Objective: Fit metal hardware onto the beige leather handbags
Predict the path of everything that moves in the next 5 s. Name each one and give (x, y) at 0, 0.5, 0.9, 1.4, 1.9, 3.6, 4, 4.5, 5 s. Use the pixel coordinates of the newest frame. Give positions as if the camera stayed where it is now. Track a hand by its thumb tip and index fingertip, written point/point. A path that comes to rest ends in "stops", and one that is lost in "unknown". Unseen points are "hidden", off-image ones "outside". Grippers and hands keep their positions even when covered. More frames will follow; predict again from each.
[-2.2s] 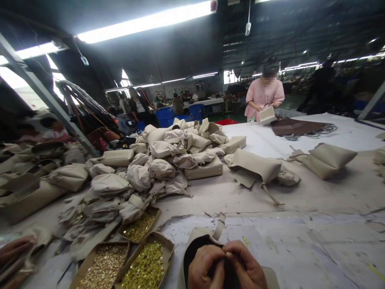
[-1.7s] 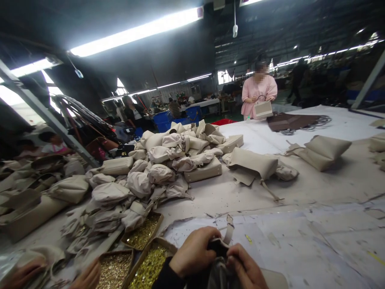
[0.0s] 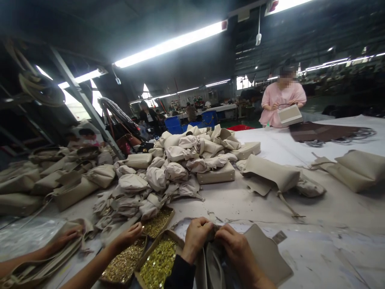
beige leather handbag with flap: (232, 262) (230, 267) (231, 269) (232, 268) (233, 268) (233, 267) (225, 262) (221, 259) (221, 258)
left hand: (211, 224)/(213, 229) (211, 229)/(212, 235) (212, 232)/(213, 239) (213, 232)/(215, 240) (214, 232)/(217, 239) (215, 238)/(217, 235) (212, 233)/(212, 229) (209, 230)/(206, 226) unknown
right hand: (220, 236)/(215, 242) (219, 241)/(215, 246) (219, 241)/(217, 246) (221, 241)/(219, 246) (222, 240)/(219, 244) (219, 235)/(218, 231) (228, 246)/(223, 241) (215, 248)/(213, 248) (220, 245)/(216, 244)

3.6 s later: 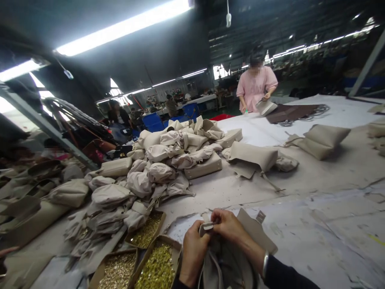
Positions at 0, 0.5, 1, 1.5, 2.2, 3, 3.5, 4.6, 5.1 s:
beige leather handbag with flap: (229, 257) (221, 254) (217, 252) (217, 251) (216, 252) (215, 254) (217, 251) (222, 251) (225, 254)
left hand: (209, 233)/(210, 229) (205, 229)/(204, 224) (202, 227)/(198, 223) unknown
right hand: (212, 228)/(211, 225) (222, 238)/(216, 234) (210, 243)/(208, 243) (215, 239)/(210, 239) (213, 242)/(203, 236) (209, 250)/(205, 247) (212, 242)/(204, 239) (205, 212)/(205, 218) (210, 226)/(206, 228)

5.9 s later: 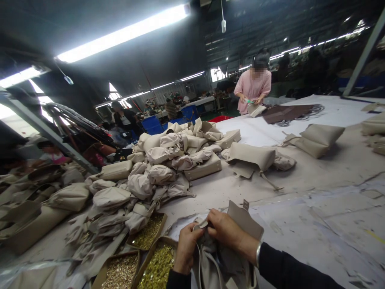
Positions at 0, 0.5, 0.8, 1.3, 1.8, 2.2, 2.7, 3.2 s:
left hand: (205, 231)/(204, 229) (205, 229)/(205, 230) (204, 226)/(205, 226) (204, 226)/(206, 223) (205, 224)/(205, 224) (205, 222)/(202, 220) (205, 217)/(203, 218) (205, 221)/(205, 222)
right hand: (212, 228)/(209, 227) (208, 225)/(207, 228) (208, 225)/(207, 226) (210, 223)/(207, 223) stops

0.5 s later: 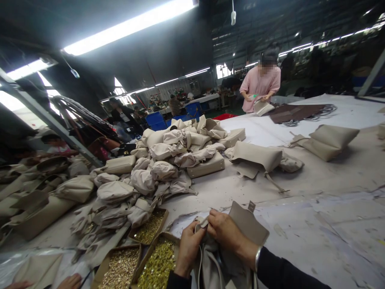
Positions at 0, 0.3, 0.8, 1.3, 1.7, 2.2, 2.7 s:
left hand: (208, 228)/(207, 230) (206, 225)/(207, 225) (206, 225)/(208, 222) (207, 223)/(207, 223) (207, 221)/(204, 219) (208, 216)/(205, 217) (208, 220)/(207, 221)
right hand: (210, 224)/(209, 227) (210, 224)/(209, 226) (212, 222)/(210, 222) stops

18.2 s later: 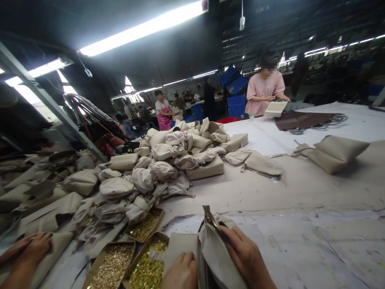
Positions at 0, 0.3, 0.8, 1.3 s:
beige leather handbag with flap: (208, 257) (213, 250) (211, 248) (212, 252)
left hand: (190, 272)/(198, 274) (192, 210)/(197, 211) (206, 219)/(204, 213) (209, 225)/(210, 221)

